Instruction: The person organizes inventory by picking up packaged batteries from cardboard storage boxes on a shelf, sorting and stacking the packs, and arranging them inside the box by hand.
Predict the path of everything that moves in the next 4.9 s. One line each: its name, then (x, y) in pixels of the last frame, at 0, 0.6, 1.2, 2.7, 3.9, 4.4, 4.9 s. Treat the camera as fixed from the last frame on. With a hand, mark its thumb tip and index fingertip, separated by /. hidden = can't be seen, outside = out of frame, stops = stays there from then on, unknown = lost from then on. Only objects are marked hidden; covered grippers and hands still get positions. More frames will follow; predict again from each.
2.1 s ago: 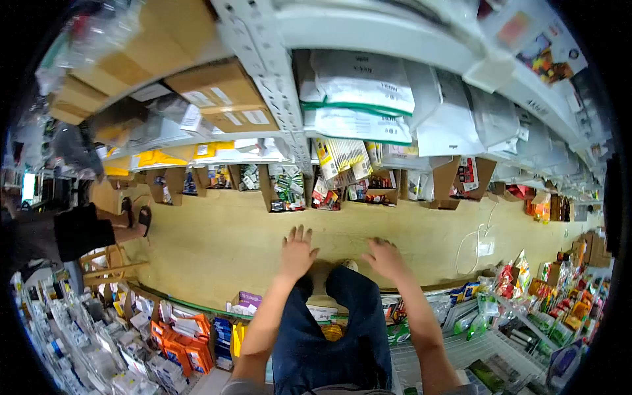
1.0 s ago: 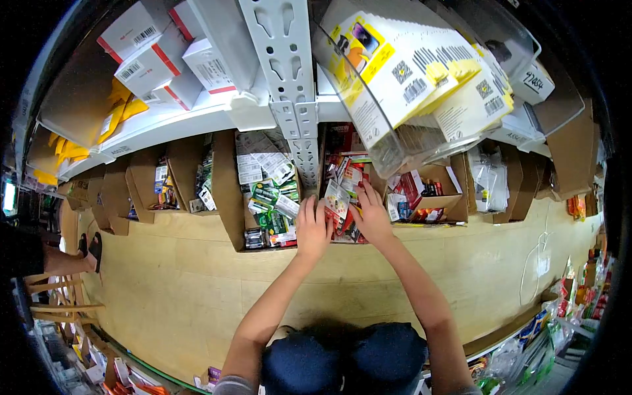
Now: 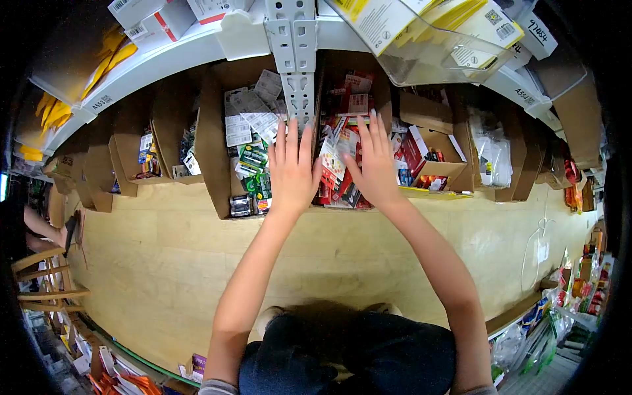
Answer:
red and black four-battery pack: (336, 168) (334, 157) (349, 189) (315, 225) (318, 225) (320, 219) (320, 213)
red and black two-battery pack: hidden hidden hidden (367, 140) (373, 161) stops
red and black two-battery pack: hidden hidden hidden (318, 167) (320, 165) (352, 136) (351, 153)
left hand: (317, 159)/(308, 126) (321, 158)/(324, 142) (328, 193)/(322, 181) (304, 213)/(319, 219) (308, 212)/(322, 218) (313, 211)/(326, 216) (315, 208)/(327, 211)
right hand: (350, 154)/(364, 119) (333, 190)/(335, 166) (364, 165)/(360, 163) (379, 122)/(381, 117) (330, 168)/(333, 170) (375, 136)/(375, 141) (366, 162)/(375, 163)

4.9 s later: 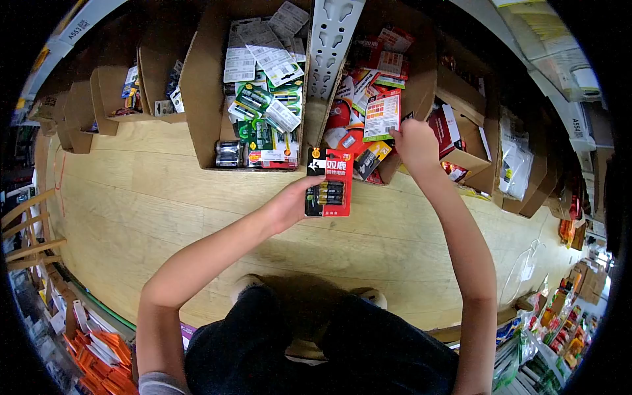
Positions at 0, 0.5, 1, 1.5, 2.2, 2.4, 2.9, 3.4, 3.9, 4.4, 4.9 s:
red and black four-battery pack: (329, 183) (339, 176) (340, 161) (349, 154) stops
red and black two-battery pack: (399, 131) (399, 131) (399, 131) (399, 131) (399, 131) (399, 131) (399, 131) (399, 131) (389, 128) (387, 180) (339, 233)
red and black two-battery pack: (382, 117) (381, 120) (385, 147) (371, 184) (341, 188) (337, 192) (325, 215) (329, 207) (335, 208) (339, 216) hidden
left hand: (323, 175)/(337, 180) (334, 185)/(339, 179) (327, 181)/(318, 168) (331, 179)/(336, 182) (311, 179)/(318, 183) (311, 180)/(320, 184) (309, 201)/(319, 206) (313, 191)/(326, 196) (309, 179)/(335, 189) (314, 175)/(337, 190) (341, 209)/(347, 216)
right hand: (393, 131)/(403, 135) (389, 130)/(398, 136) (387, 155)/(395, 156) (374, 220)/(374, 214) (360, 209)/(360, 209) (353, 214)/(353, 214) (357, 184)/(353, 193) (402, 137)/(409, 136) (391, 147)/(402, 150) (418, 137)/(411, 132) (338, 193)/(343, 191)

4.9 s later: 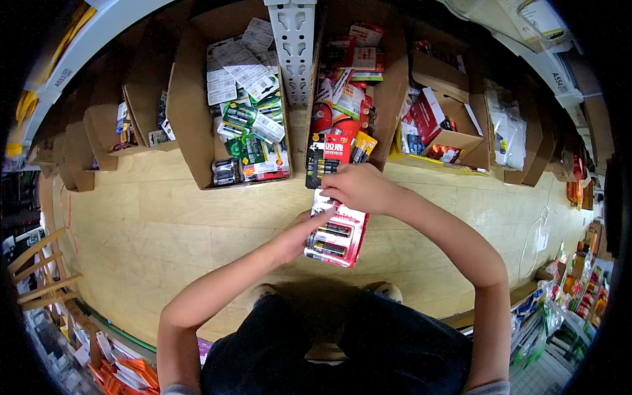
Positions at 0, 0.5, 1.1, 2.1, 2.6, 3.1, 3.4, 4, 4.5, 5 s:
red and black two-battery pack: (336, 231) (330, 224) (324, 220) (307, 204) (307, 208) (297, 207) (298, 209) (298, 215) (301, 213) (304, 211)
red and black two-battery pack: hidden hidden (368, 99) (336, 191) (327, 186) (319, 195) (321, 197) (321, 201) (325, 199) (329, 198)
red and black two-battery pack: hidden hidden hidden hidden hidden hidden hidden (333, 89) (330, 86) (356, 95)
left hand: (332, 207)/(342, 214) (335, 219)/(337, 212) (320, 205)/(328, 207) (285, 174)/(318, 177) (292, 181)/(313, 187) (288, 185)/(304, 191) (286, 186)/(307, 193) (281, 188)/(305, 195) unknown
right hand: (328, 193)/(333, 190) (361, 115)/(355, 106) (369, 119)/(369, 117) (346, 220)/(342, 193) (339, 213)/(337, 211) (319, 100)/(317, 91) (324, 102)/(320, 87) (325, 112)/(327, 104) (321, 101)/(319, 93) (391, 103)/(385, 90)

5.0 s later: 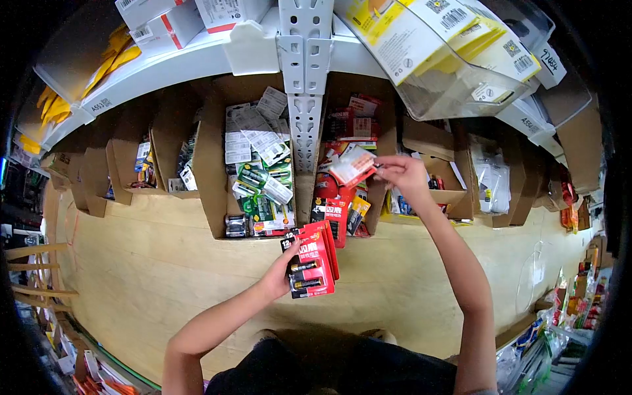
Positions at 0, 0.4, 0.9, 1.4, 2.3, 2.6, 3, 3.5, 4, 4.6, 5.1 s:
red and black two-battery pack: (353, 167) (383, 217) (339, 265) (329, 285) (333, 286) (341, 270) (338, 279) (338, 260) stops
left hand: (298, 240)/(314, 245) (294, 234)/(314, 238) (290, 234)/(327, 241) (305, 249)/(330, 257) (333, 284)/(322, 263) (333, 280)/(327, 258) (330, 287)/(330, 260) (336, 267)/(323, 240) (332, 276)/(321, 236) (325, 266)/(327, 241) (321, 264)/(329, 249)
right hand: (381, 172)/(376, 162) (403, 215)/(407, 209) (344, 231)/(343, 232) (336, 254)/(338, 254) (326, 303)/(337, 260) (339, 278)/(347, 254) (341, 286)/(346, 258) (346, 265)/(350, 242) (341, 268)/(349, 238) (342, 262)/(350, 242) (341, 264)/(345, 249)

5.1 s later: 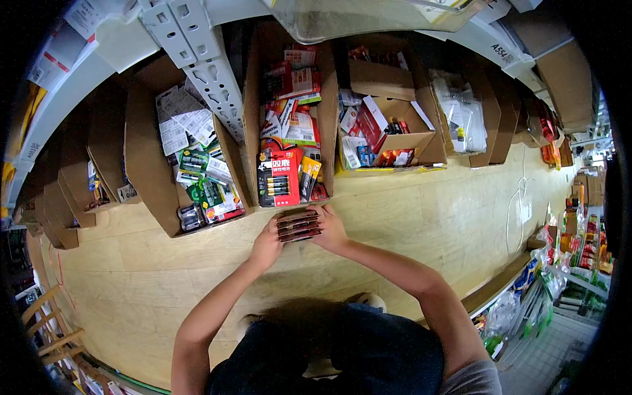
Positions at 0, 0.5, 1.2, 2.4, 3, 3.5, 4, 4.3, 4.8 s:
red and black four-battery pack: (278, 179) (278, 179) (278, 179) (278, 179) (277, 179) (284, 176) (286, 219) (282, 223) (279, 226)
red and black two-battery pack: (299, 232) (293, 242) (275, 251) (272, 242) (279, 252) (273, 253) (261, 252) (258, 252) (244, 245)
left hand: (283, 238)/(287, 221) (286, 256)/(277, 228) (275, 263)/(270, 242) (272, 253)/(269, 236) (281, 263)/(278, 243) (271, 266)/(271, 242) (255, 269)/(261, 237) (253, 265)/(258, 239) (238, 258)/(250, 242)
right hand: (305, 234)/(306, 217) (295, 256)/(289, 237) (277, 265)/(273, 245) (305, 202)/(298, 213) (294, 190)/(298, 195) (295, 187)/(298, 193) (302, 235)/(298, 237) (297, 241)/(294, 244) (300, 217)/(294, 219)

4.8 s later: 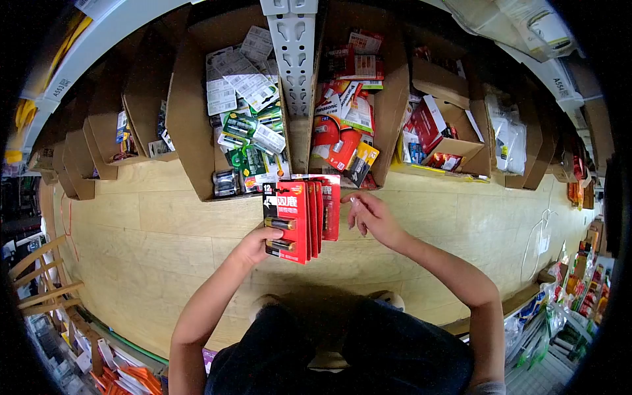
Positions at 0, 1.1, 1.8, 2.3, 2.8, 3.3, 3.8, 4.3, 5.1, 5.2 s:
red and black four-battery pack: (326, 207) (319, 223) (310, 222) (304, 234) (299, 231) (303, 235) (309, 221) (303, 222) (316, 244) (318, 243)
red and black two-battery pack: hidden (281, 220) (275, 225) (269, 236) (263, 232) (262, 237) (265, 227) (260, 233) (274, 249) (275, 248)
red and black two-battery pack: hidden (290, 220) (285, 224) (278, 234) (272, 232) (271, 236) (275, 225) (270, 231) (284, 249) (286, 248)
red and black two-battery pack: hidden (300, 219) (294, 223) (287, 233) (280, 230) (279, 233) (285, 223) (280, 228) (293, 248) (295, 247)
red and black two-battery pack: (285, 221) (270, 220) (264, 226) (260, 237) (253, 234) (252, 238) (256, 228) (250, 235) (263, 247) (265, 247)
red and black four-battery pack: (365, 67) (365, 67) (365, 67) (365, 67) (362, 65) (355, 56) (331, 204) (312, 240) (329, 263) (329, 262)
left hand: (278, 234)/(292, 218) (301, 220)/(312, 212) (270, 218)/(292, 217) (291, 234)/(282, 227) (257, 229)/(272, 223) (268, 223)/(278, 226) (266, 214)/(281, 215) (261, 214)/(281, 214) (270, 227)/(290, 223) (276, 226)/(294, 220)
right hand: (353, 202)/(344, 203) (320, 221)/(324, 222) (362, 118)/(368, 115) (347, 74)/(353, 71) (343, 71)/(348, 67) (348, 60)/(353, 57) (376, 230)/(362, 208) (343, 288)/(327, 265) (325, 270)/(318, 206) (323, 272)/(312, 209)

